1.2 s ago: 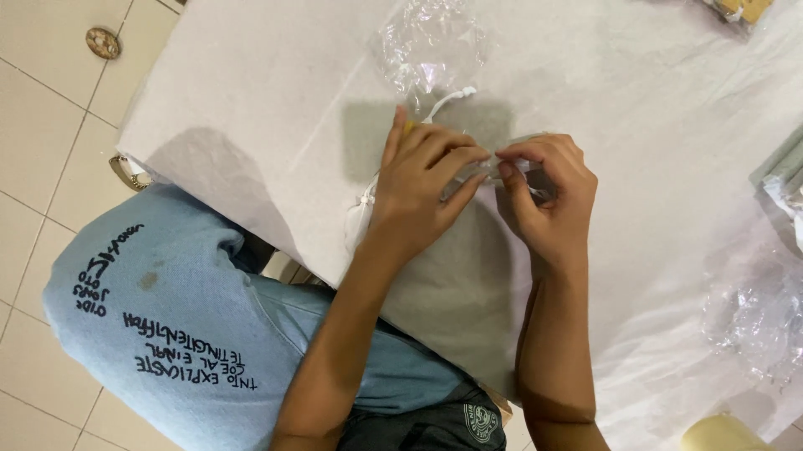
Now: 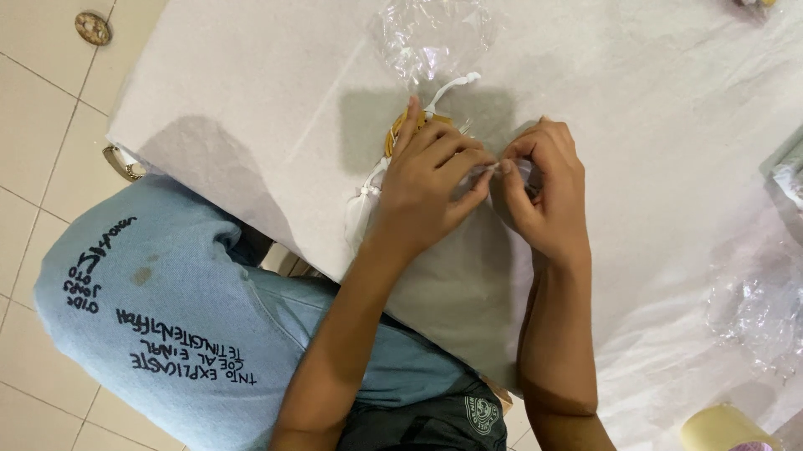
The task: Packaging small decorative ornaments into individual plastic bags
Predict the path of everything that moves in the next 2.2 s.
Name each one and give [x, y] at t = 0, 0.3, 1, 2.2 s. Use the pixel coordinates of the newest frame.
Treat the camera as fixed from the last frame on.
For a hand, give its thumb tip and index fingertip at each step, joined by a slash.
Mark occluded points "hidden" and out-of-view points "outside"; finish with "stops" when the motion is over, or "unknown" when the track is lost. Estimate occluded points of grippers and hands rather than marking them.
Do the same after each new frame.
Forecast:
bagged ornament with yellow tag and white cords: [423, 153] [426, 153] [421, 151] [439, 163]
left hand: [490, 166]/[488, 163] [490, 168]/[490, 162] [491, 164]/[491, 153] [453, 173]/[413, 117]
right hand: [507, 157]/[508, 170] [511, 155]/[514, 170] [503, 159]/[509, 173] [576, 131]/[570, 115]

